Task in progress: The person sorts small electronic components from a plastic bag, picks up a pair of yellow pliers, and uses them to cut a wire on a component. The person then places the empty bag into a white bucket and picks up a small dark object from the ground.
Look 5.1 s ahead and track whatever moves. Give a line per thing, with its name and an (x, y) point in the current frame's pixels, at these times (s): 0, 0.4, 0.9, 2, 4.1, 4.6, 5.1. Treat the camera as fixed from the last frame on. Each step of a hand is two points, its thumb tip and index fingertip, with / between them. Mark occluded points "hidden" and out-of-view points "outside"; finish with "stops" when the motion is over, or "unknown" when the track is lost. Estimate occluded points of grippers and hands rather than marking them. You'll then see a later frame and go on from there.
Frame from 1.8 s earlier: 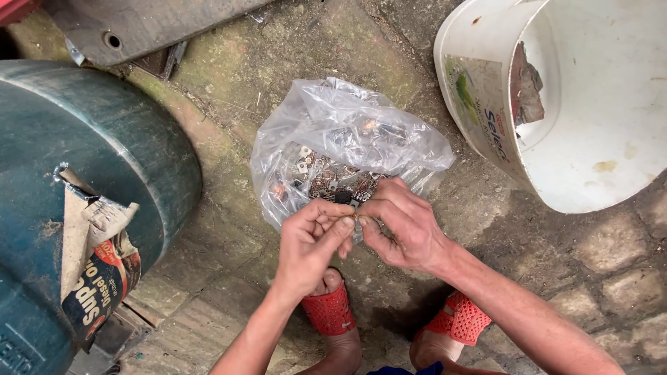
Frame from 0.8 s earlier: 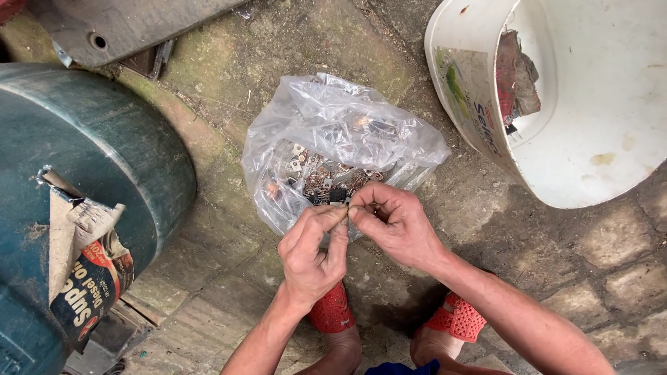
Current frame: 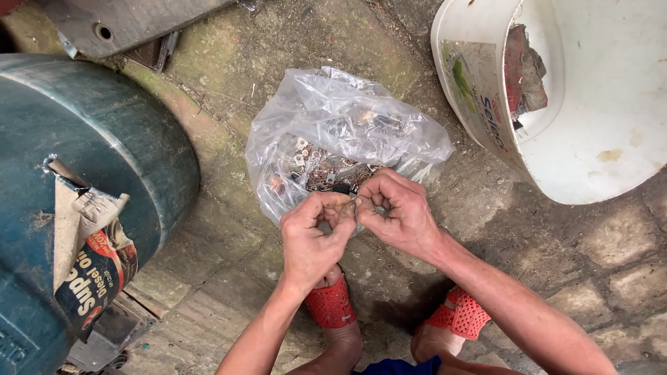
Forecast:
tiny metal component with wire: (353, 202) (341, 197) (335, 201) (345, 210) hidden hidden hidden
left hand: (350, 209)/(349, 201) (333, 206)/(340, 201) (325, 202)/(328, 194) (343, 211)/(344, 205) unknown
right hand: (363, 201)/(365, 204) (361, 194)/(356, 197) (381, 183)/(348, 168) (390, 214)/(348, 166) unknown

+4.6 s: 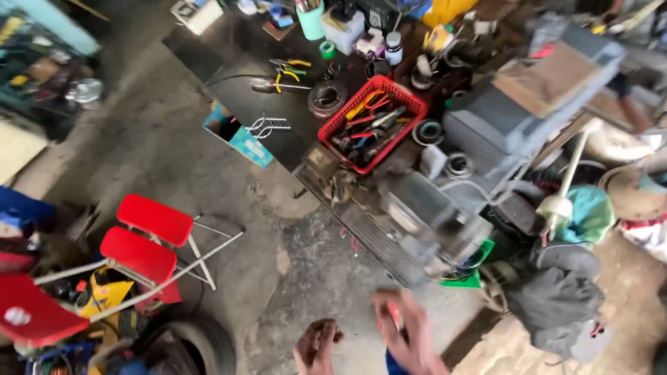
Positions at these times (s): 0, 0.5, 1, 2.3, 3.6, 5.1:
yellow-handled cutting pliers: (286, 74) (286, 74) (294, 76) outside outside outside
right hand: (385, 310)/(373, 306) (273, 70)/(279, 76) (285, 87)/(297, 92) outside outside outside

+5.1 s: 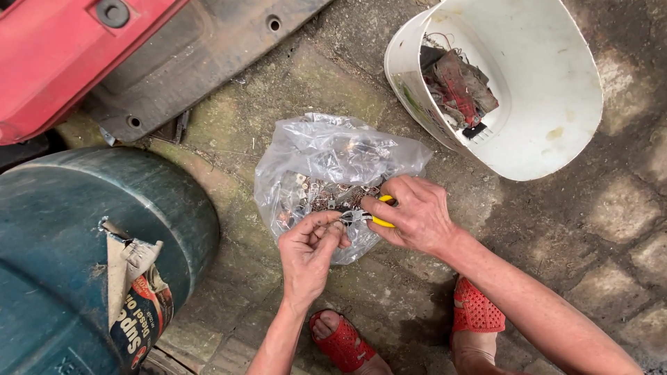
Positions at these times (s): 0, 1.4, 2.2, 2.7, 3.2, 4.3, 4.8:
tiny metal component with wire: (342, 219) (329, 213) (343, 220) (341, 216) (342, 219) (343, 226) (346, 230)
left hand: (339, 230)/(341, 218) (325, 217)/(331, 210) (340, 228)/(333, 213) (340, 225)/(337, 207) (345, 227)/(338, 209) (341, 233)/(331, 226) (345, 238)/(335, 222)
right hand: (368, 223)/(366, 206) (378, 207)/(378, 195) (351, 216)/(348, 218) (356, 209)/(353, 211) (354, 214)/(352, 217) (350, 219)/(351, 230) (350, 224)/(347, 229)

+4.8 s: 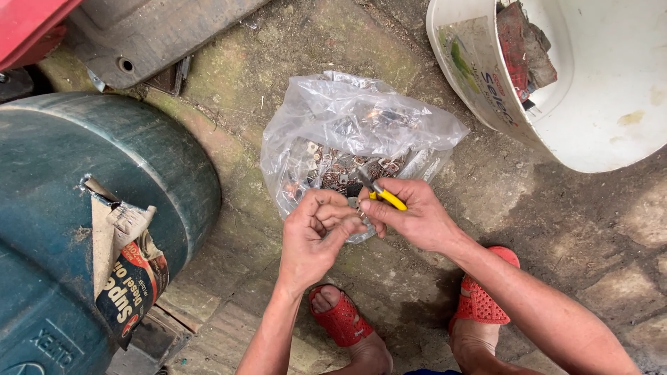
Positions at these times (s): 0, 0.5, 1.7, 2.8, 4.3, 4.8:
yellow-handled cutting pliers: (379, 192) (372, 197) (373, 195) (369, 203) (364, 180) (381, 180)
tiny metal component with wire: (360, 211) (358, 211) (343, 190) (343, 190) (342, 165) (337, 170)
left hand: (358, 221)/(349, 202) (355, 217)/(355, 206) (333, 194)/(337, 178) (340, 195)/(342, 181) (337, 166)/(341, 156) (332, 174)/(332, 163)
right hand: (365, 206)/(360, 211) (359, 208)/(359, 219) (362, 204)/(354, 196) (357, 205)/(356, 207) (358, 186)/(369, 208) (368, 188)/(362, 190)

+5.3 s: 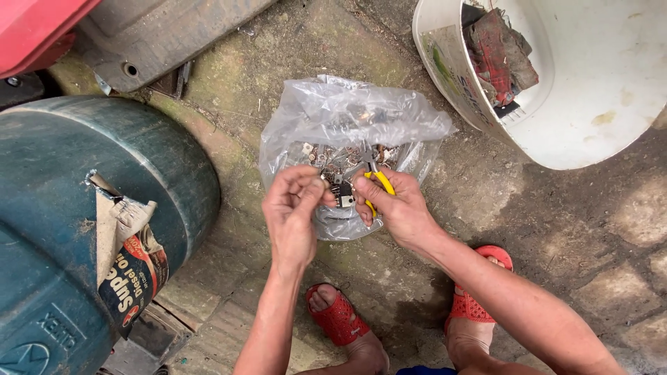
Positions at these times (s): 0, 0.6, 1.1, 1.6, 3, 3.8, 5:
clear plastic bag of components: (350, 146) (350, 146) (350, 146) (350, 146) (350, 146) (350, 146) (373, 178)
yellow-handled cutting pliers: (374, 178) (375, 178) (361, 195) (359, 196) (369, 191) (381, 241) (381, 241)
tiny metal component with wire: (322, 177) (352, 182) (329, 178) (328, 176) (312, 185) hidden hidden
left hand: (315, 182)/(317, 167) (346, 189)/(349, 174) (324, 182)/(327, 178) (323, 183)/(329, 180) (304, 192)/(315, 185) (285, 257)/(270, 249) (315, 217)/(302, 198)
right hand: (358, 178)/(354, 189) (358, 180)/(355, 186) (347, 193)/(343, 191) (347, 200)/(344, 200) (358, 185)/(354, 211) (354, 201)/(359, 184) (369, 221)/(363, 203)

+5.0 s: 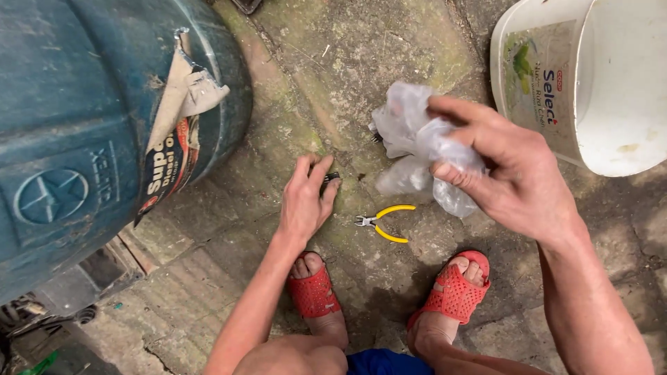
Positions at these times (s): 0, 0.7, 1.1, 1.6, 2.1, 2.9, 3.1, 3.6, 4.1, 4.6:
clear plastic bag of components: (422, 149) (476, 144) (462, 146) (470, 148) (465, 154) (635, 190) (637, 166) (641, 98) (640, 110) (640, 110)
small black electronic component: (331, 178) hidden hidden (370, 130) hidden hidden hidden hidden hidden hidden
left hand: (336, 180)/(331, 157) (370, 145)/(368, 132) (372, 155)/(385, 149) (365, 141)/(375, 133) (404, 208)/(426, 160) (332, 149)/(336, 139) (371, 161)/(374, 151) (375, 147)/(379, 154) (342, 159)/(346, 160) (329, 177)/(324, 176)
right hand: (437, 172)/(434, 155) (588, 136)/(569, 150) (541, 160)/(533, 153) (559, 157)/(544, 155) (588, 166)/(567, 166) outside unknown

